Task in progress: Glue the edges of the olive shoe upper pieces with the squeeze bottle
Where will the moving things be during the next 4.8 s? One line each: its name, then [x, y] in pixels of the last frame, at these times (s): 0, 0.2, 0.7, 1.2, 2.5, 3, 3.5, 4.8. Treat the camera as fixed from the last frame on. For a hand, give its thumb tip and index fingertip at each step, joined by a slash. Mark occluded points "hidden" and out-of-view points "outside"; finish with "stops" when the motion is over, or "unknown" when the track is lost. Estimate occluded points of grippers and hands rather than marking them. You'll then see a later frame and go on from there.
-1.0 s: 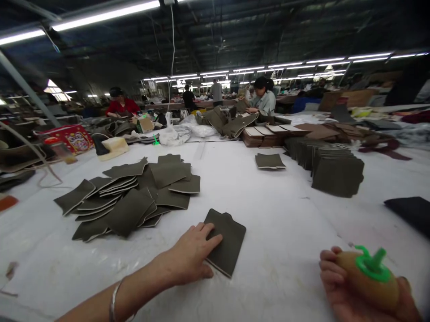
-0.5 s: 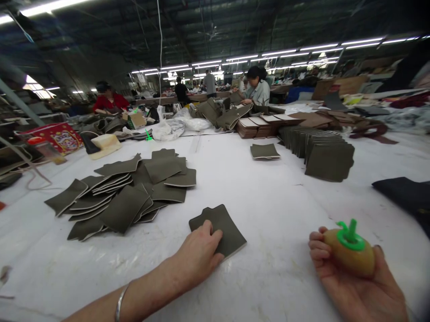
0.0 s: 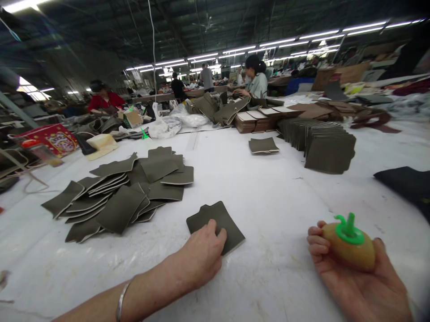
olive shoe upper piece: [216, 229] [214, 227] [213, 222] [201, 228] [199, 221] stops
amber glue squeeze bottle with green nozzle: [349, 246] [349, 246] [346, 250] [294, 233] [259, 225] [262, 223] [260, 241] [261, 246]
left hand: [215, 255]/[223, 245] [218, 254]/[224, 240] [221, 232]/[227, 231] [215, 226]/[226, 215] [214, 225]/[225, 218] [212, 226]/[224, 218] [214, 227]/[222, 219] [215, 229]/[223, 219]
right hand: [365, 239]/[328, 226] [368, 239]/[329, 227] [361, 241]/[339, 231] [288, 231]/[297, 209] [248, 226]/[257, 207] [254, 224]/[261, 206] [251, 238]/[256, 218] [254, 245]/[258, 223]

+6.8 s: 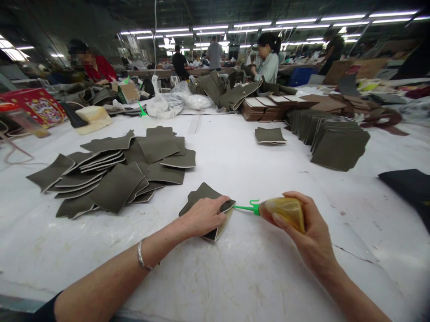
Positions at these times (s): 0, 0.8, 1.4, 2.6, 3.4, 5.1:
olive shoe upper piece: [207, 207] [206, 209] [205, 208] [207, 204] [205, 205] [262, 166]
amber glue squeeze bottle with green nozzle: [283, 214] [281, 221] [272, 237] [280, 215] [280, 236] [396, 237]
left hand: [221, 213]/[234, 201] [222, 213]/[232, 203] [223, 214]/[232, 204] [223, 211]/[234, 203] [221, 212]/[232, 202] [237, 169]/[231, 169]
right hand: [275, 213]/[285, 198] [273, 221]/[279, 205] [266, 231]/[269, 214] [274, 212]/[282, 199] [274, 233]/[281, 217] [421, 231]/[365, 212]

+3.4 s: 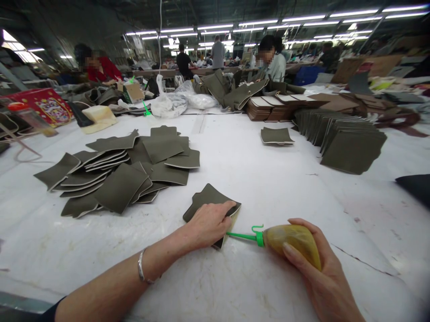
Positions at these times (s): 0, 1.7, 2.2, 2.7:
olive shoe upper piece: [212, 210] [273, 169] [307, 122] [353, 121]
amber glue squeeze bottle with green nozzle: [292, 245] [427, 251] hidden hidden
left hand: [227, 216]/[238, 206] [244, 171]/[238, 171] [292, 126]/[292, 129] [372, 176]/[362, 175]
right hand: [287, 242]/[292, 224] outside/[388, 221] unknown

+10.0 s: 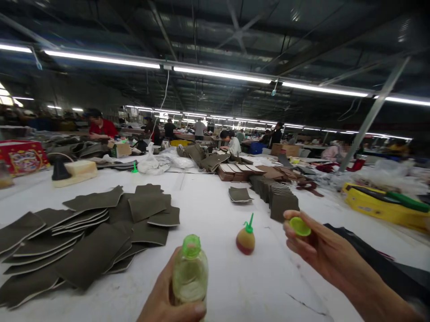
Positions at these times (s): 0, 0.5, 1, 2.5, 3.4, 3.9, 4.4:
clear drink bottle with green neck: [190, 276] hidden hidden [186, 265] [185, 264] [178, 267] [175, 266]
green bottle cap: [300, 226] [367, 304] [366, 306] hidden hidden hidden hidden
right hand: [307, 217]/[293, 220] [348, 281]/[351, 289] [345, 261]/[342, 269] [201, 243]/[205, 252] [206, 225]/[208, 237] [196, 240]/[187, 238] [196, 241]/[190, 247]

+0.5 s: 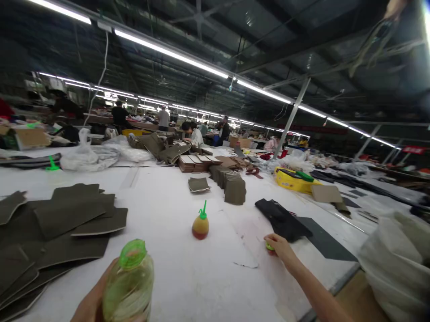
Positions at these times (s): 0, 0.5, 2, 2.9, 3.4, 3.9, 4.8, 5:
clear drink bottle with green neck: hidden hidden [86, 284] [87, 282] [71, 291] [66, 292] [24, 316] [52, 299]
right hand: [262, 235]/[263, 240] [259, 222]/[258, 228] [106, 250]/[114, 258] [109, 225]/[116, 239] [97, 248]/[82, 248] [103, 248]/[93, 258] [60, 269]/[92, 274] [80, 252]/[102, 264]

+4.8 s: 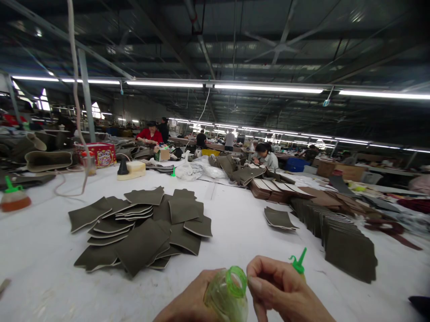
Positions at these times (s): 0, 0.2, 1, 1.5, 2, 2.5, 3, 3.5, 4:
clear drink bottle with green neck: [227, 296] [230, 291] [239, 298] [225, 296] [223, 291] [220, 282] [225, 283] [218, 285] [224, 287]
left hand: outside/[249, 316] outside/[250, 298] [263, 302]/[255, 283] [244, 300]/[237, 263] [227, 257]/[226, 259] [211, 263]/[215, 269] [214, 251]/[216, 264] [212, 246]/[213, 257] [216, 247]/[219, 259]
right hand: [246, 273]/[250, 287] [249, 265]/[252, 282] [259, 262]/[266, 283] [249, 273]/[248, 275] [212, 290]/[212, 251] [206, 287]/[208, 252] [210, 277]/[212, 251] [209, 293]/[207, 257] [213, 294]/[207, 258]

